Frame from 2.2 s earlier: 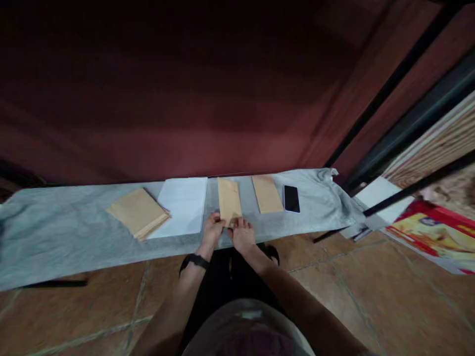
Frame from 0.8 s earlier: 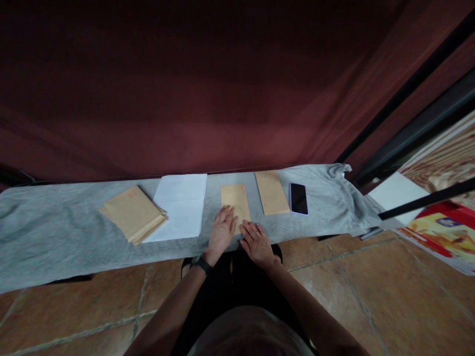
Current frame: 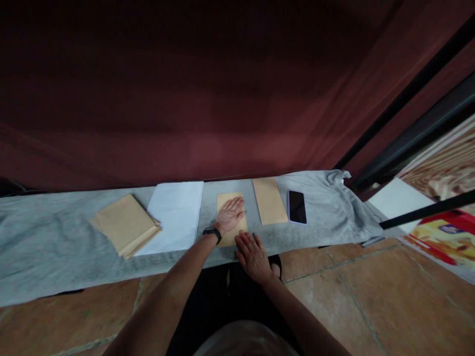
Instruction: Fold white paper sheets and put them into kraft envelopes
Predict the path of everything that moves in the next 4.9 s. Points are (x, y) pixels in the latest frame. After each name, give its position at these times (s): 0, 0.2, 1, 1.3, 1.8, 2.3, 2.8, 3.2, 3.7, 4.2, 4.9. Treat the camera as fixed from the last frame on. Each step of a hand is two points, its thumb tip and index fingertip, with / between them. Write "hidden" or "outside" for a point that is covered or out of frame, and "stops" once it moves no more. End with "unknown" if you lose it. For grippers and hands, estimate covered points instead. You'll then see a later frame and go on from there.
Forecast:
left hand: (243, 213)/(244, 202) (243, 220)/(245, 208) (242, 265)/(245, 245) (241, 264)/(246, 245) (241, 264)/(244, 245) (238, 262)/(235, 241) (238, 256)/(233, 237) (243, 216)/(241, 204) (239, 228)/(238, 213) (231, 261)/(236, 244) (231, 268)/(227, 245)
right hand: (238, 254)/(234, 238) (239, 252)/(235, 240) (236, 228)/(230, 220) (234, 210)/(235, 199) (239, 245)/(238, 229) (241, 260)/(241, 241) (241, 261)/(240, 244) (240, 261)/(237, 245) (239, 261)/(238, 243) (238, 257)/(239, 241) (242, 260)/(243, 241)

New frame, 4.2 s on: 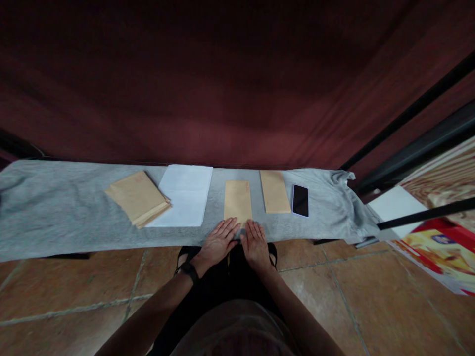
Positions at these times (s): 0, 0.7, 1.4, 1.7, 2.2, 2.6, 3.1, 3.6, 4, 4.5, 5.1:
left hand: (235, 241)/(241, 226) (234, 247)/(233, 226) (237, 243)/(242, 226) (238, 245)/(242, 226) (233, 240)/(232, 227) (232, 234)/(233, 226) (231, 227)/(232, 219) (230, 218)/(229, 218) (235, 219)/(229, 220) stops
right hand: (242, 238)/(244, 224) (245, 241)/(248, 224) (238, 243)/(241, 226) (240, 244)/(243, 227) (244, 241)/(247, 226) (254, 231)/(251, 222) (236, 240)/(238, 224) (240, 235)/(238, 221) (254, 227)/(258, 214) (242, 211)/(242, 200) (239, 210)/(243, 198)

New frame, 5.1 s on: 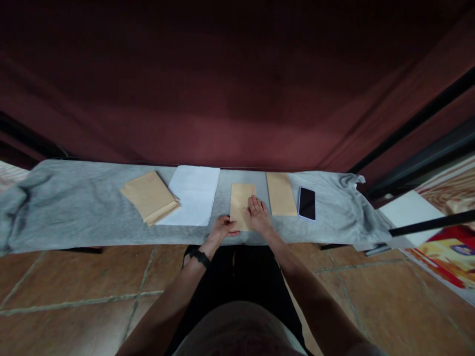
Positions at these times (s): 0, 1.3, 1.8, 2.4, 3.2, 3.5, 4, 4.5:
kraft envelope: (243, 207) (282, 190) stops
left hand: (240, 221)/(233, 222) (241, 223)/(237, 222) (241, 227)/(239, 225) (241, 228)/(239, 227) (219, 224)/(216, 214) (212, 224)/(203, 215) (203, 224)/(206, 220) (206, 217)/(204, 218)
right hand: (245, 211)/(250, 199) (282, 212)/(283, 215) unknown

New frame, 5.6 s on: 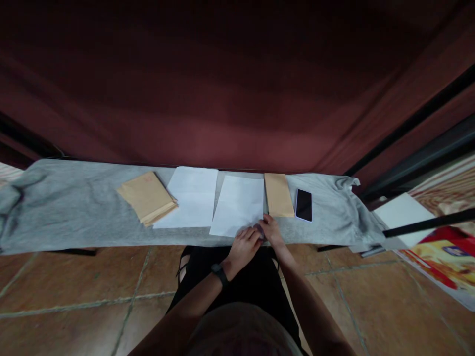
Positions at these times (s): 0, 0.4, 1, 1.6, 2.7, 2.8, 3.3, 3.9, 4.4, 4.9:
left hand: (258, 240)/(261, 239) (236, 230)/(234, 218) (272, 242)/(278, 231) (282, 237)/(284, 225) (249, 241)/(254, 230) (239, 240)/(241, 227) (234, 234)/(233, 225) (222, 218)/(216, 207) (211, 216)/(218, 207) (233, 213)/(234, 203)
right hand: (259, 220)/(257, 220) (262, 219)/(259, 219) (279, 183)/(277, 180) (272, 178)/(271, 176) (264, 205)/(264, 193) (266, 211)/(264, 199) (243, 223)/(241, 212) (236, 222)/(236, 211) (237, 222)/(236, 212) (241, 215)/(239, 205)

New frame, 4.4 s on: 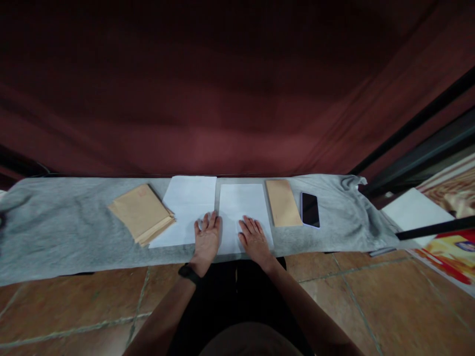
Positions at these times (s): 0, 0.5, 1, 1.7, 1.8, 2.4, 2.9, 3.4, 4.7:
left hand: (213, 230)/(219, 219) (236, 226)/(236, 213) (237, 209)/(230, 199) (235, 195)/(230, 187) (234, 194)/(230, 188) (235, 238)/(230, 223) (245, 255)/(247, 237) (237, 258)/(230, 238) (247, 208)/(244, 199)
right hand: (240, 235)/(239, 223) (244, 226)/(242, 215) (249, 207)/(253, 198) (248, 192)/(254, 183) (249, 193)/(254, 183) (252, 239)/(257, 223) (247, 252)/(248, 235) (262, 257)/(266, 238) (248, 208)/(246, 199)

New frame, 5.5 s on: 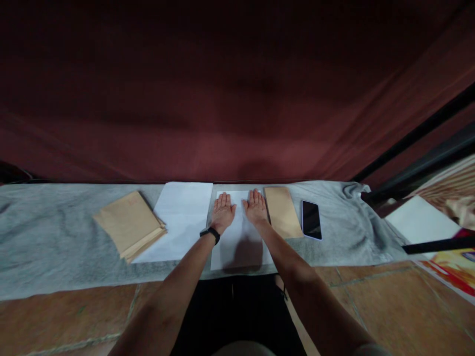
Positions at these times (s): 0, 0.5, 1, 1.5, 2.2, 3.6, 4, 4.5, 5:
white paper sheet: (240, 226) (240, 226) (240, 226) (240, 226) (240, 226) (238, 244) (239, 233) stops
left hand: (235, 207)/(229, 197) (239, 258)/(239, 239) (230, 270)/(232, 250) (240, 279)/(243, 258) (230, 275)/(236, 258) (207, 269)/(213, 261) (211, 251)/(212, 255) (214, 249)/(212, 233) (216, 249)/(218, 234)
right hand: (245, 202)/(252, 192) (241, 224)/(243, 211) (254, 261)/(255, 243) (247, 271)/(247, 252) (258, 269)/(256, 251) (270, 264)/(263, 256) (266, 247)/(265, 251) (267, 244)/(267, 242) (259, 247)/(258, 232)

